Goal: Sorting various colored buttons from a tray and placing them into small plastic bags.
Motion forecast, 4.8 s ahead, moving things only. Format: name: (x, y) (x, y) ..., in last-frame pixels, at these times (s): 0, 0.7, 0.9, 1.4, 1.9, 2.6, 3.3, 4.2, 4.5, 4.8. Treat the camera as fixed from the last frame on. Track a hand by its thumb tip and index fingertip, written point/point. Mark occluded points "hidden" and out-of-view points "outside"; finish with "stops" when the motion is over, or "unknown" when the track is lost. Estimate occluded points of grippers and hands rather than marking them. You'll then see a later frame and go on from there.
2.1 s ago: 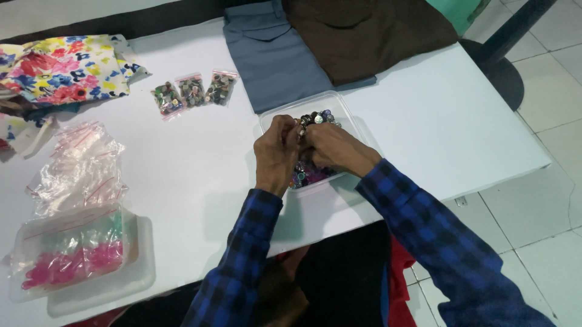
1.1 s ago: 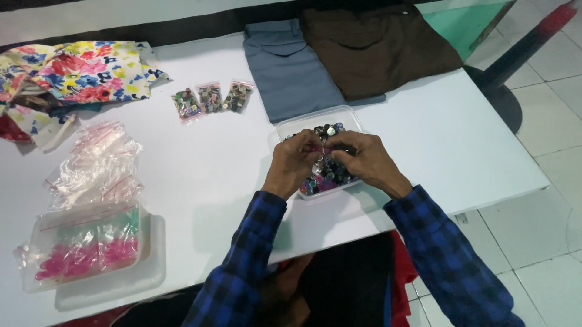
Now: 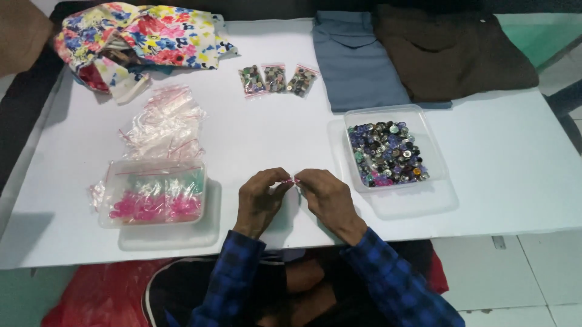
left hand: (291, 183)/(289, 181) (286, 194)/(284, 179) (284, 194)/(278, 173) (283, 190)/(277, 178) (282, 190)/(281, 188) (304, 173)/(302, 172) (359, 155)/(370, 148) (377, 167)/(376, 166) (374, 160)/(372, 162) (372, 157)/(374, 156)
right hand: (300, 183)/(296, 179) (294, 187)/(289, 179) (294, 187)/(292, 173) (293, 189)/(292, 171) (291, 188)/(286, 178) (318, 179)/(314, 165) (385, 173)/(379, 165) (406, 162)/(398, 161) (391, 183)/(385, 180) (401, 163)/(396, 162)

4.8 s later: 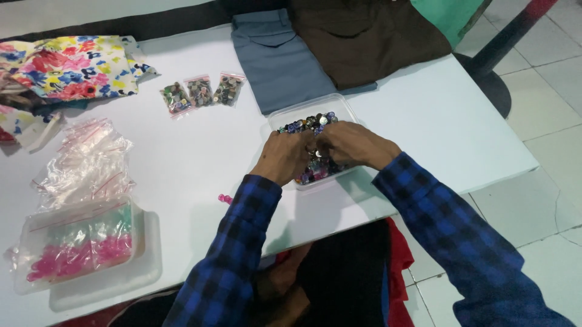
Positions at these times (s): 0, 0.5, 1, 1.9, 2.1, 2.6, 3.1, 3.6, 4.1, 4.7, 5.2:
left hand: (304, 152)/(306, 151) (301, 150)/(305, 146) (306, 152)/(310, 141) (303, 161)/(305, 155) (303, 159)/(308, 148) (298, 155)/(306, 143) (296, 156)/(305, 138) (320, 151)/(324, 138) (312, 148)/(316, 139) (306, 149)/(314, 142) (307, 150)/(311, 140)
right hand: (331, 153)/(327, 153) (331, 157)/(328, 158) (322, 138)/(313, 136) (330, 157)/(326, 155) (323, 143)/(323, 140) (324, 156)/(319, 153) (322, 146)/(317, 146) (318, 143)/(311, 144) (321, 151)/(313, 145) (312, 176)/(317, 167) (320, 172)/(324, 171)

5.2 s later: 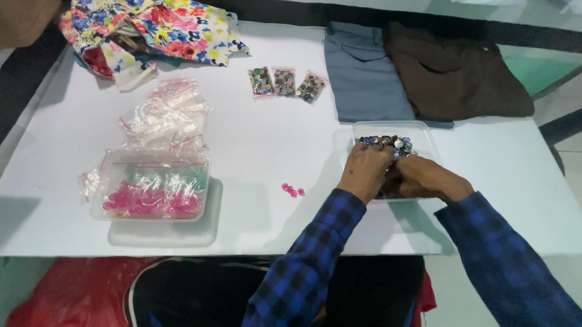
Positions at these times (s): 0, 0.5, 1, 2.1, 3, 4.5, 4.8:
second bunch of pink buttons: hidden (398, 153) (398, 158) (288, 202) (290, 203) (294, 194) (292, 195)
left hand: (378, 166)/(385, 158) (397, 164)/(404, 151) (398, 166)/(404, 156) (284, 209)/(286, 203) (286, 208)/(287, 202) (292, 204)/(292, 184) (331, 193)/(331, 184)
right hand: (391, 191)/(392, 191) (403, 156)/(399, 152) (405, 162)/(398, 154) (292, 208)/(288, 201) (292, 212)/(294, 192) (298, 204)/(305, 182) (373, 187)/(374, 181)

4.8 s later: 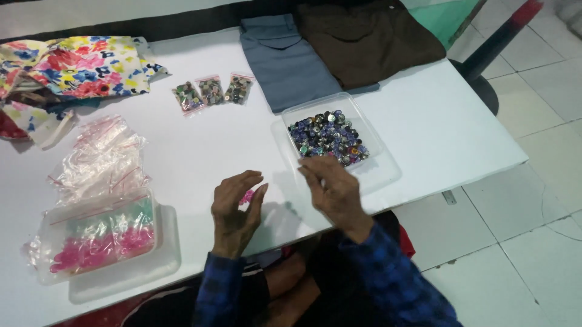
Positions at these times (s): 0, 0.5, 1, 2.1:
left hand: (267, 186)/(263, 178) (313, 157)/(317, 154) (318, 147)/(323, 139) (234, 204)/(230, 192)
right hand: (301, 169)/(300, 163) (338, 146)/(333, 148) (336, 144)/(326, 140) (245, 206)/(241, 182)

